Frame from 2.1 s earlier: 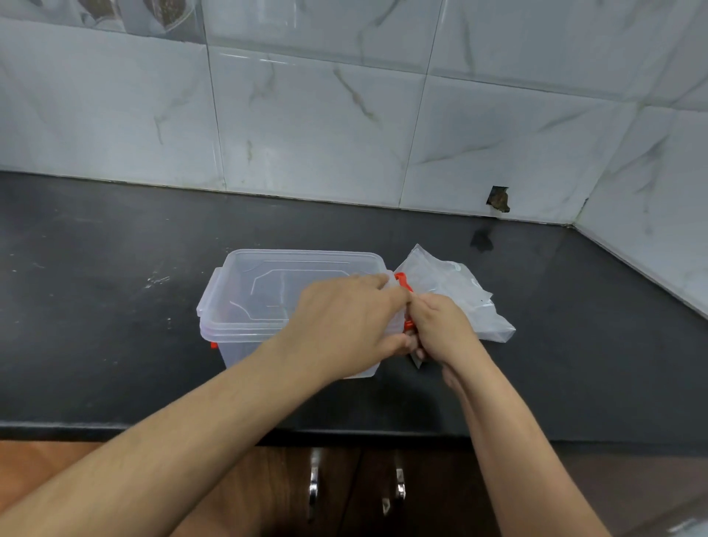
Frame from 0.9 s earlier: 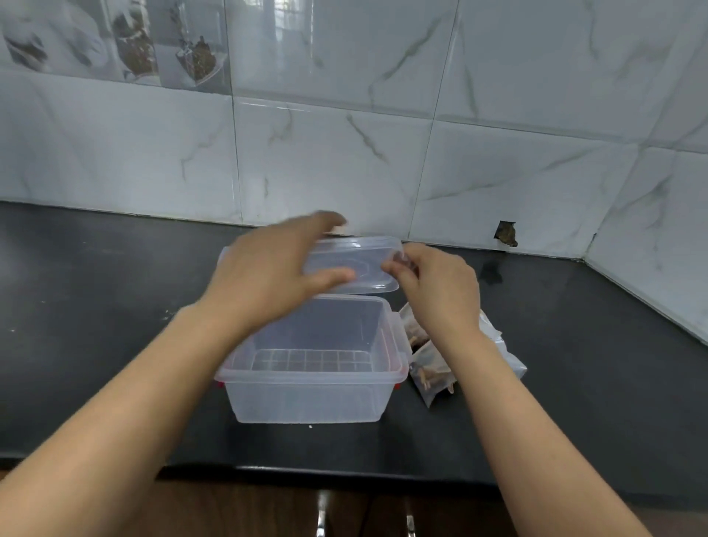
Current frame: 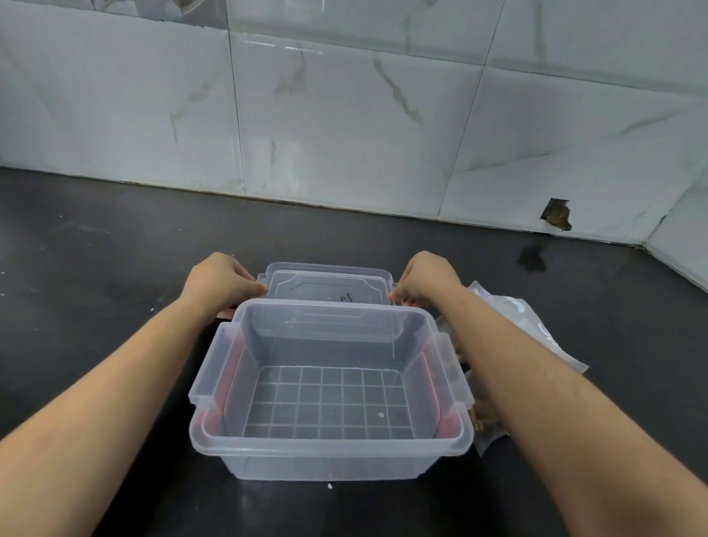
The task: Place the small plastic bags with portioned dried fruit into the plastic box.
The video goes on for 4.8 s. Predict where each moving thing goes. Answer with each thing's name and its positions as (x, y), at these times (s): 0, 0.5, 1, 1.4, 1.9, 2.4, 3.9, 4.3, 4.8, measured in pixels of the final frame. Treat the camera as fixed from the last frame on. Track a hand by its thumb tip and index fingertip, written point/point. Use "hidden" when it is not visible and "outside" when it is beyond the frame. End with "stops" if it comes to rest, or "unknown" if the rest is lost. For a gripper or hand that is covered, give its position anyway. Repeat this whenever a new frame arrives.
clear plastic lid: (326, 290) (346, 307) stops
large zip bag with blue seal: (522, 327) (522, 327) (522, 327) (523, 344) (527, 349) (583, 309) (348, 345) (343, 348) (344, 351)
left hand: (263, 290)/(259, 295) (367, 253)/(365, 251) (481, 311)/(518, 290) (479, 315)/(492, 309) (492, 294)/(509, 297) (551, 251)/(521, 242) (304, 361)/(318, 324) (297, 323)/(315, 311) (330, 322)/(333, 323)
right hand: (390, 295)/(399, 296) (487, 271)/(481, 265) (528, 356)/(560, 361) (528, 368)/(541, 358) (537, 356)/(575, 370) (609, 318)/(605, 304) (371, 384)/(363, 335) (380, 324)/(347, 308) (393, 311)/(390, 310)

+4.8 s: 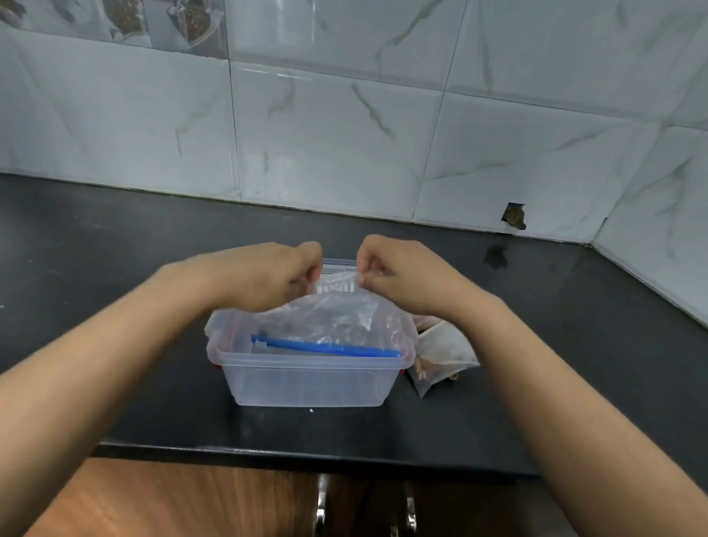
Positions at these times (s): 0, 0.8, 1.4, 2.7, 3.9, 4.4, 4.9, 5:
large zip bag with blue seal: (326, 323) (323, 338) (317, 346) (321, 364) stops
small bag of dried fruit: (451, 299) (451, 299) (451, 299) (427, 310) (290, 305) (286, 325) (294, 329) (294, 329)
small bag of dried fruit: (441, 357) (441, 357) (441, 357) (442, 354) (368, 301) (358, 323) (345, 331) (344, 331)
left hand: (311, 282)/(313, 282) (284, 346)/(292, 333) (257, 326)/(257, 333) (444, 300)/(446, 290) (295, 277)/(310, 271) (295, 288)/(301, 275) (288, 297)/(299, 285) (286, 299)/(299, 288)
right hand: (359, 274)/(357, 274) (360, 348)/(343, 330) (371, 323)/(349, 322) (455, 350)/(472, 327) (382, 263)/(362, 270) (355, 282)/(341, 274) (339, 304)/(341, 300) (347, 311)/(351, 317)

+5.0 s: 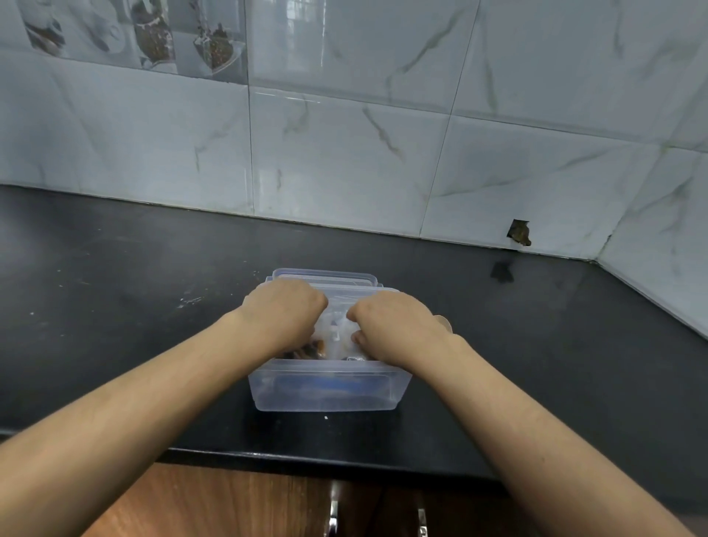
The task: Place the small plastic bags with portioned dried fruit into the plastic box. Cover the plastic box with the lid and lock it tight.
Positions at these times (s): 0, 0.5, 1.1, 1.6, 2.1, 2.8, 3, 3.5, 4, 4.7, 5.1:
clear plastic box with red latches: (330, 357) (330, 357) (330, 357) (330, 357) (330, 357) (330, 357) (333, 359) (340, 346) stops
clear plastic lid: (325, 279) (325, 279) (325, 279) (327, 239) (337, 296) (334, 321) (334, 323) (341, 312) stops
left hand: (301, 309)/(314, 299) (303, 264)/(305, 271) (258, 295)/(259, 303) (254, 254)/(259, 239) (260, 273)/(251, 250) (251, 306)/(238, 271) (251, 307)/(252, 285) (265, 302)/(272, 288) (274, 299)/(278, 301) (271, 288)/(263, 313) (266, 289)/(252, 315)
right hand: (360, 322)/(364, 327) (383, 280)/(363, 277) (382, 296)/(394, 301) (396, 256)/(389, 254) (411, 291)/(408, 276) (415, 310)/(409, 294) (418, 310)/(411, 294) (420, 301)/(414, 292) (419, 313)/(408, 310) (414, 307)/(438, 326) (432, 303)/(434, 319)

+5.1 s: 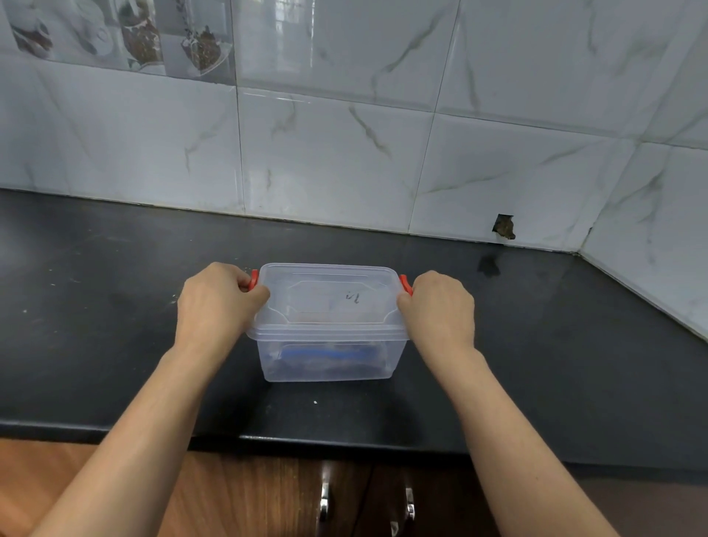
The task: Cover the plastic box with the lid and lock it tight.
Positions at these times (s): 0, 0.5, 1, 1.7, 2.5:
clear plastic box with red latches: (330, 333) (330, 333) (334, 330) (337, 311) (353, 228)
clear plastic lid: (330, 297) (333, 297) (335, 296) (337, 280) (354, 210)
small wooden spoon: (442, 346) (438, 337) (408, 254) (351, 282) (360, 212)
left hand: (256, 281)/(242, 306) (308, 307)/(247, 258) (319, 333)/(254, 268) (324, 309)/(273, 257) (351, 217)/(317, 202)
right hand: (416, 291)/(417, 306) (440, 331)/(460, 344) (421, 266)/(411, 276) (405, 269)/(402, 283) (392, 205)/(399, 205)

